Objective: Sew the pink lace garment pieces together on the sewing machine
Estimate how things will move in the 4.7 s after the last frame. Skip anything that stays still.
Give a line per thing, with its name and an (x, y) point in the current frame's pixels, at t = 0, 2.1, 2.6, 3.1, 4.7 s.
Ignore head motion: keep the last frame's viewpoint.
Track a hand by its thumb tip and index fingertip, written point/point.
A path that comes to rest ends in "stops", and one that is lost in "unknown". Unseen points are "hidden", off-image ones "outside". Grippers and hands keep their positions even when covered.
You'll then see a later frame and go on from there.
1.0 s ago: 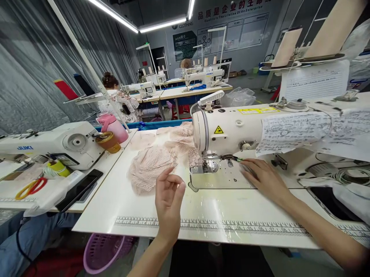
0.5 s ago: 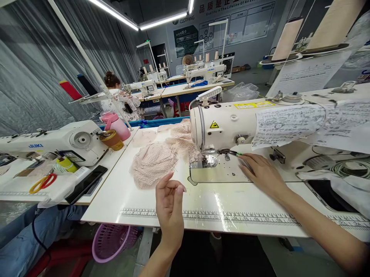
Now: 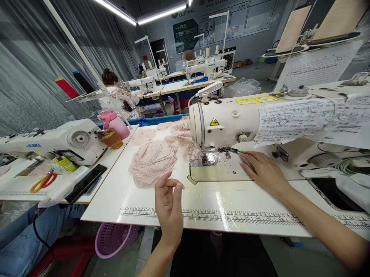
pink lace garment piece: (154, 160) (154, 160) (154, 160) (154, 160) (166, 168)

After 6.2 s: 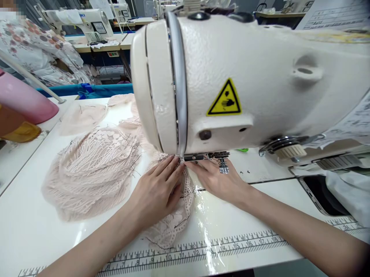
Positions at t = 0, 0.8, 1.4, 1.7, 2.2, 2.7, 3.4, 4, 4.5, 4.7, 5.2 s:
pink lace garment piece: (172, 205) (171, 203) (170, 201) (162, 188) (164, 178) (167, 168) (165, 173) (162, 174) (164, 173) (165, 173) (168, 172)
left hand: (181, 184)/(185, 164) (180, 184)/(186, 165) (180, 183)/(186, 166) (173, 254)/(176, 239) unknown
right hand: (203, 169)/(186, 159) (204, 170)/(186, 160) (203, 169)/(190, 166) (201, 187)/(196, 190) unknown

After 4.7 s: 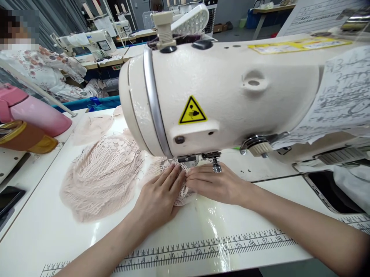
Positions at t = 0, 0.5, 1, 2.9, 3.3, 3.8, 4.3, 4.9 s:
pink lace garment piece: (168, 175) (170, 175) (167, 169) (163, 166) (160, 165) stops
left hand: (182, 192)/(185, 173) (184, 190)/(188, 170) (176, 193)/(184, 176) (177, 183)/(182, 165) (174, 185)/(183, 171) (170, 181)/(178, 180) (167, 184)/(181, 171) (170, 186)/(179, 169)
right hand: (195, 181)/(189, 183) (196, 176)/(192, 176) (191, 179)/(188, 182) (200, 165)/(183, 162) (202, 168)/(187, 168) (186, 175)/(182, 176) (187, 178)/(181, 183) (187, 178)/(180, 181)

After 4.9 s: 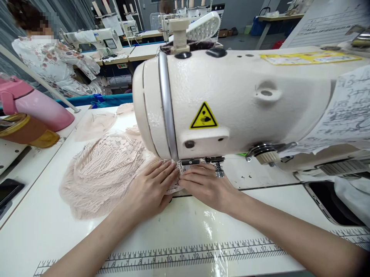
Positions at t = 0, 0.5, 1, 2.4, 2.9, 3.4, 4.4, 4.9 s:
left hand: (170, 187)/(180, 171) (176, 188)/(182, 170) (180, 189)/(187, 170) (171, 184)/(181, 170) (177, 183)/(182, 168) (177, 183)/(184, 167) (172, 182)/(181, 169) (174, 182)/(181, 167)
right hand: (188, 181)/(180, 184) (198, 175)/(187, 178) (201, 172)/(190, 173) (190, 177)/(182, 181) (201, 173)/(188, 178) (202, 170)/(184, 165) (187, 181)/(182, 170) (188, 180)/(183, 167)

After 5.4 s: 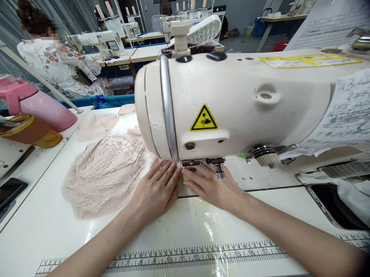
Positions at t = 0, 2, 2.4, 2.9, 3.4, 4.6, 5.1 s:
pink lace garment piece: (106, 171) hidden (188, 215) (176, 204) (167, 192) (163, 191) (168, 177)
right hand: (188, 182)/(185, 170) (195, 166)/(196, 161) (205, 171)/(192, 174) (203, 175)/(192, 177) (202, 175)/(188, 174) (201, 178)/(190, 179) (195, 181)/(191, 184)

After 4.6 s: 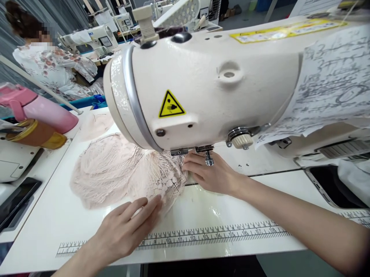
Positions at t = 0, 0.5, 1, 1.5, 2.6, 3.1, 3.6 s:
pink lace garment piece: (158, 180) (163, 167) (161, 168) (160, 167) (165, 167) (165, 164) (160, 163)
left hand: (154, 216)/(160, 203) (163, 173)/(172, 174) (169, 175)/(182, 163) (161, 180)/(181, 162) (174, 178)/(180, 159) (174, 175)/(181, 159) (169, 176)/(179, 163)
right hand: (195, 167)/(185, 169) (190, 170)/(186, 173) (192, 168)/(185, 174) (185, 174)/(180, 176) (195, 166)/(185, 167) (201, 164)/(185, 162) unknown

